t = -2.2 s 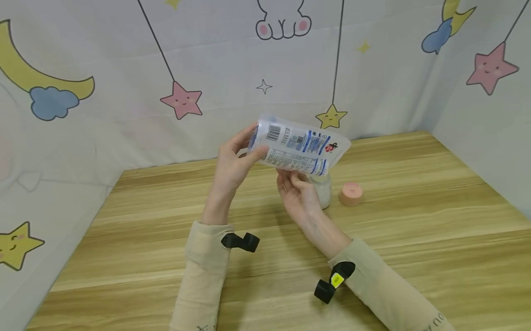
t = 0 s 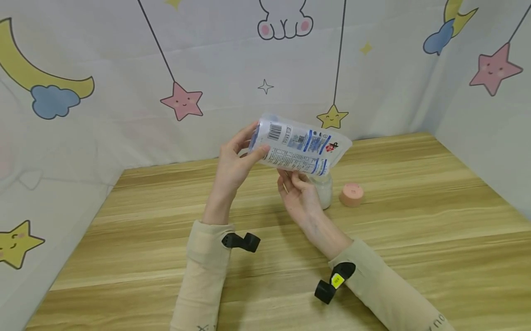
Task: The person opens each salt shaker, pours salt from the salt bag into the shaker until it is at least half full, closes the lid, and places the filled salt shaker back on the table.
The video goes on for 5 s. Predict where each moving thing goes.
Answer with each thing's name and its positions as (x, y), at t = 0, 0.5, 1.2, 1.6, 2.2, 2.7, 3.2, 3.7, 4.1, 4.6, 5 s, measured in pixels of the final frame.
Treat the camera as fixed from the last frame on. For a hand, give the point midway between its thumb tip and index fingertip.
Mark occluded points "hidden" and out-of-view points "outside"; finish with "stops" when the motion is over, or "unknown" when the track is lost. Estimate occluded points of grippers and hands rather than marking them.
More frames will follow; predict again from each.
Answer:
white salt bag with blue print: (298, 146) (297, 147) (297, 147) (297, 146) (297, 146) (295, 146) (293, 145) (289, 144) (287, 143) (284, 144) (281, 144)
left hand: (260, 135) (260, 135) (260, 136) (260, 135) (260, 135) (257, 137) (254, 140) (252, 146) (251, 146) (249, 141) (247, 144)

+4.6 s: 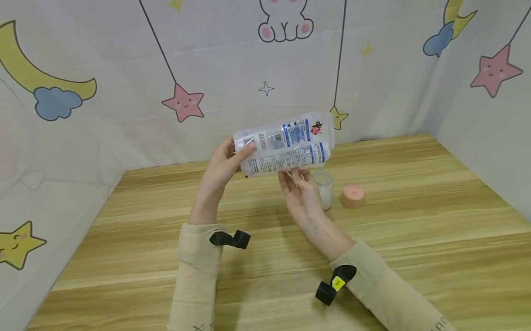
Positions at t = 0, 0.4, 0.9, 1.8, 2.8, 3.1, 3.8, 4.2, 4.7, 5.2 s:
white salt bag with blue print: (285, 145) (282, 145) (280, 146) (279, 150) (276, 152) (274, 154) (272, 158) (271, 160) (268, 163) (265, 166)
left hand: (249, 142) (247, 145) (246, 146) (247, 148) (243, 152) (242, 155) (241, 161) (239, 166) (238, 171) (235, 175)

